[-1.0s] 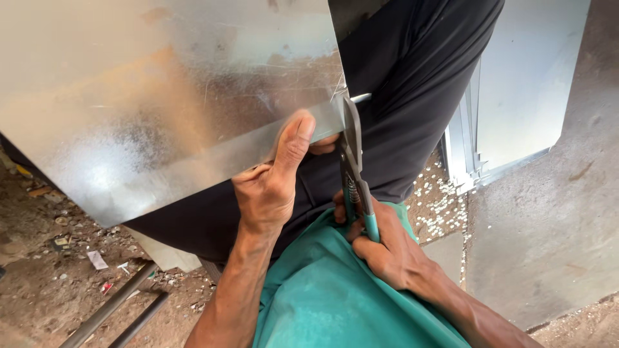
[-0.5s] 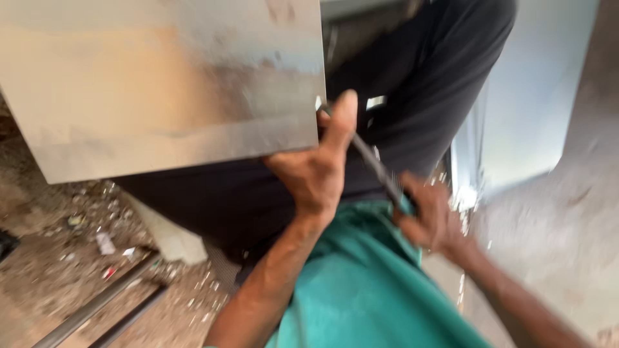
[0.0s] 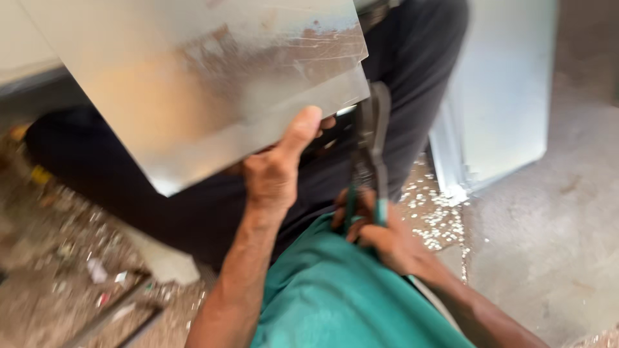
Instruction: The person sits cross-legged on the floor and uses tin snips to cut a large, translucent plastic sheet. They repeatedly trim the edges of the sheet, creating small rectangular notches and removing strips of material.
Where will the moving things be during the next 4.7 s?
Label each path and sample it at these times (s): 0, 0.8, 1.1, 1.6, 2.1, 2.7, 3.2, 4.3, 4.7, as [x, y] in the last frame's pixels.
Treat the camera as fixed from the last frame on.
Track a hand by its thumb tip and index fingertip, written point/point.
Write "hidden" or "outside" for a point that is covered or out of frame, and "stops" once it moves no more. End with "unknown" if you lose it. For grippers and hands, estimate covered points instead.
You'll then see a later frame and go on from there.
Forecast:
large shiny silver-grey sheet: [198, 63] [221, 74] [160, 106] [159, 105] [210, 83] [306, 74] outside [164, 30] outside
tin snips with teal handles: [370, 159] [370, 170] [342, 170] [343, 154] [430, 179] [345, 189] [379, 179] [312, 138] [355, 137]
left hand: [304, 117]/[305, 105] [296, 113]/[297, 115] [204, 190]/[177, 165] [220, 194]/[182, 155] [218, 173]/[228, 162] [257, 178]/[239, 163] [214, 54]/[249, 91] [172, 176]/[154, 179] [64, 82]/[118, 128]
right hand: [365, 234]/[345, 202] [383, 247]/[358, 215] [396, 233]/[354, 197] [402, 200]/[389, 186] [461, 241]/[428, 210] [386, 247]/[366, 229] [402, 222]/[396, 209] [362, 172]/[340, 149] [405, 161]/[401, 157]

